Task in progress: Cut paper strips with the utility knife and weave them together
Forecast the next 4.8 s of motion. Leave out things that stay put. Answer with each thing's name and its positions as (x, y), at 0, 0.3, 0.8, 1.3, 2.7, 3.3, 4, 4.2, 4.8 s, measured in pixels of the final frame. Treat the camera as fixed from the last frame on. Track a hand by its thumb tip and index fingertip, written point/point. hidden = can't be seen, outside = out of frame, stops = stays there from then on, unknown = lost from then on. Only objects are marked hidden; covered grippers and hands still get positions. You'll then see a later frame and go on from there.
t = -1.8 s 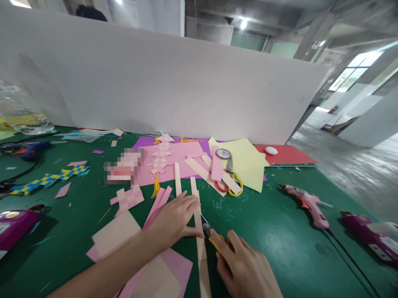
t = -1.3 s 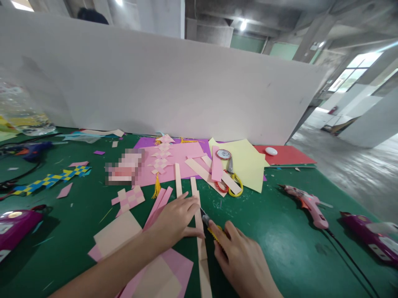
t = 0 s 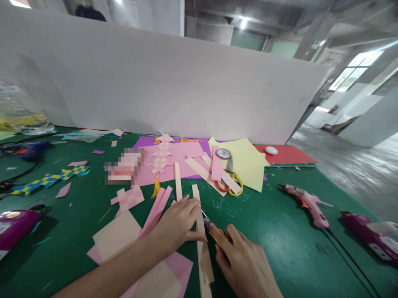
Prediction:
yellow utility knife: (213, 231) (212, 223) (214, 236) (212, 229) (216, 204) stops
peach paper strip: (201, 232) (201, 231) (203, 243) stops
peach paper strip: (179, 190) (179, 190) (179, 190) (179, 190) (179, 190) (181, 191) (194, 204) stops
left hand: (207, 244)/(203, 209) (207, 243)/(202, 211) (211, 245)/(204, 219) (205, 245)/(202, 211) (208, 248)/(200, 211) (184, 193)/(183, 188) (196, 204)/(195, 207) (195, 204)/(196, 208) (203, 230)/(202, 195)
right hand: (222, 244)/(210, 224) (220, 234)/(209, 217) (224, 250)/(212, 230) (221, 241)/(209, 222) (220, 209)/(213, 195) stops

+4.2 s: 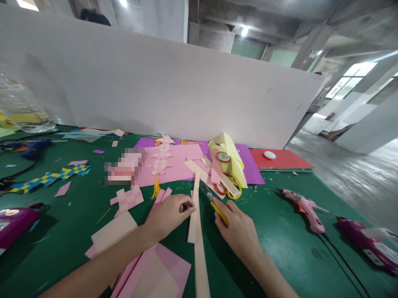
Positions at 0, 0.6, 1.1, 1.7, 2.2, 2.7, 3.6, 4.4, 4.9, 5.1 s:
yellow utility knife: (216, 206) (216, 207) (217, 214) (220, 248) (218, 248) (216, 249) (214, 244) stops
peach paper strip: (195, 206) (195, 203) (192, 198) stops
left hand: (195, 206)/(195, 210) (202, 232)/(202, 197) (200, 220)/(200, 195) (196, 211)/(200, 195) (196, 212)/(200, 196) (196, 212)/(200, 195) (196, 212)/(200, 197) (196, 215)/(200, 212) stops
right hand: (220, 213)/(214, 199) (220, 212)/(214, 198) (220, 221)/(212, 204) (236, 261)/(217, 245) (233, 261)/(216, 246) (229, 264)/(214, 245) (225, 259)/(212, 239) stops

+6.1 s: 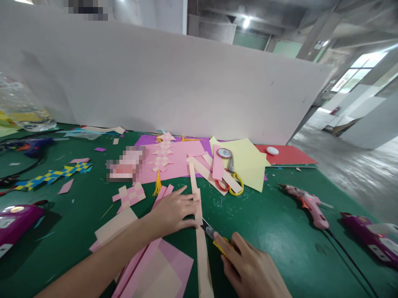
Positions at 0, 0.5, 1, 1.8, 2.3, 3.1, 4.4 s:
yellow utility knife: (216, 239) (215, 236) (213, 232) (213, 230) (214, 238) (213, 228) (212, 231)
peach paper strip: (195, 193) (195, 193) (195, 193) (196, 196) (197, 203) (198, 205) (198, 218)
left hand: (200, 226)/(200, 216) (200, 226)/(200, 215) (200, 226)/(201, 215) (201, 227)/(201, 218) (203, 236)/(202, 203) (204, 236)/(203, 209) (206, 234)/(200, 214)
right hand: (229, 255)/(215, 235) (226, 250)/(214, 231) (224, 244)/(212, 224) (224, 243)/(212, 224) (225, 252)/(212, 232) (222, 239)/(211, 221) (222, 243)/(210, 224)

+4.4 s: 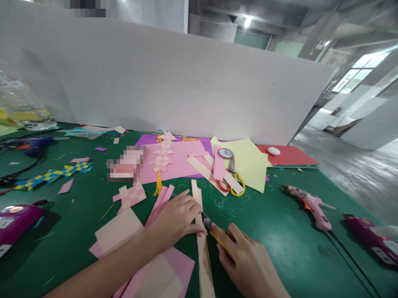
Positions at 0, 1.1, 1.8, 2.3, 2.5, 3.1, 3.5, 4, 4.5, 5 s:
yellow utility knife: (214, 232) (215, 227) (214, 223) (213, 219) (213, 214) (210, 200) (222, 196) (222, 200) stops
peach paper strip: (200, 219) (203, 232) (203, 240) (203, 240) (203, 240) (203, 239) (201, 239) (200, 241) stops
pink paper strip: (162, 206) (162, 206) (162, 206) (162, 206) (162, 206) (162, 206) (162, 206) (165, 212) (168, 218) (187, 221)
left hand: (208, 235)/(201, 215) (209, 233)/(204, 209) (210, 238)/(204, 205) (209, 234)/(201, 208) (209, 235)/(202, 209) (210, 235)/(201, 210) (205, 214)/(201, 209) (200, 207)/(203, 200) (177, 211)/(181, 199) (197, 182)/(195, 172)
right hand: (223, 245)/(211, 225) (222, 236)/(212, 219) (221, 233)/(211, 216) (220, 228)/(210, 211) (219, 222)/(210, 207) (217, 209)/(209, 195) (225, 203)/(220, 188) (223, 205)/(218, 190) stops

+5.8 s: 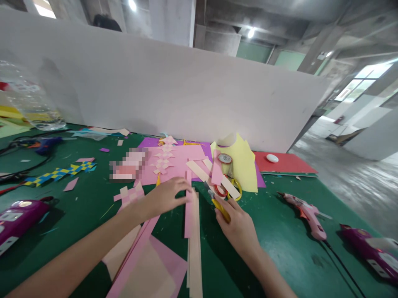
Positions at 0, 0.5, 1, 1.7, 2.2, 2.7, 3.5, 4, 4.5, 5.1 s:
yellow utility knife: (220, 207) (220, 207) (218, 233) (216, 250) (210, 255) (205, 256) (208, 256) stops
left hand: (193, 198)/(196, 193) (196, 219)/(200, 193) (195, 219)/(201, 201) unknown
right hand: (220, 210)/(215, 195) (220, 210)/(215, 195) (231, 243)/(216, 228) (229, 259)/(213, 244) (225, 270)/(211, 251) (216, 269)/(204, 248) (220, 268)/(208, 248) (224, 274)/(211, 253) unknown

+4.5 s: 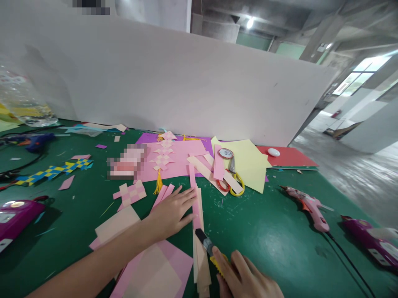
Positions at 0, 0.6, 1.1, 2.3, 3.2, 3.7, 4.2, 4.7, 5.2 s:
yellow utility knife: (215, 254) (215, 254) (214, 248) (213, 245) (213, 235) (212, 230) (214, 242) (212, 225) (214, 242)
pink paper strip: (195, 197) (195, 196) (194, 197) (195, 197) (195, 197) (195, 199) (196, 207) (195, 207) (196, 222)
left hand: (197, 215)/(203, 197) (197, 216)/(203, 197) (197, 217)/(202, 198) (197, 215)/(199, 212) (200, 231)/(201, 208) (200, 232)/(200, 210) (202, 241)/(201, 203) (201, 238)/(202, 203) (204, 243)/(199, 218)

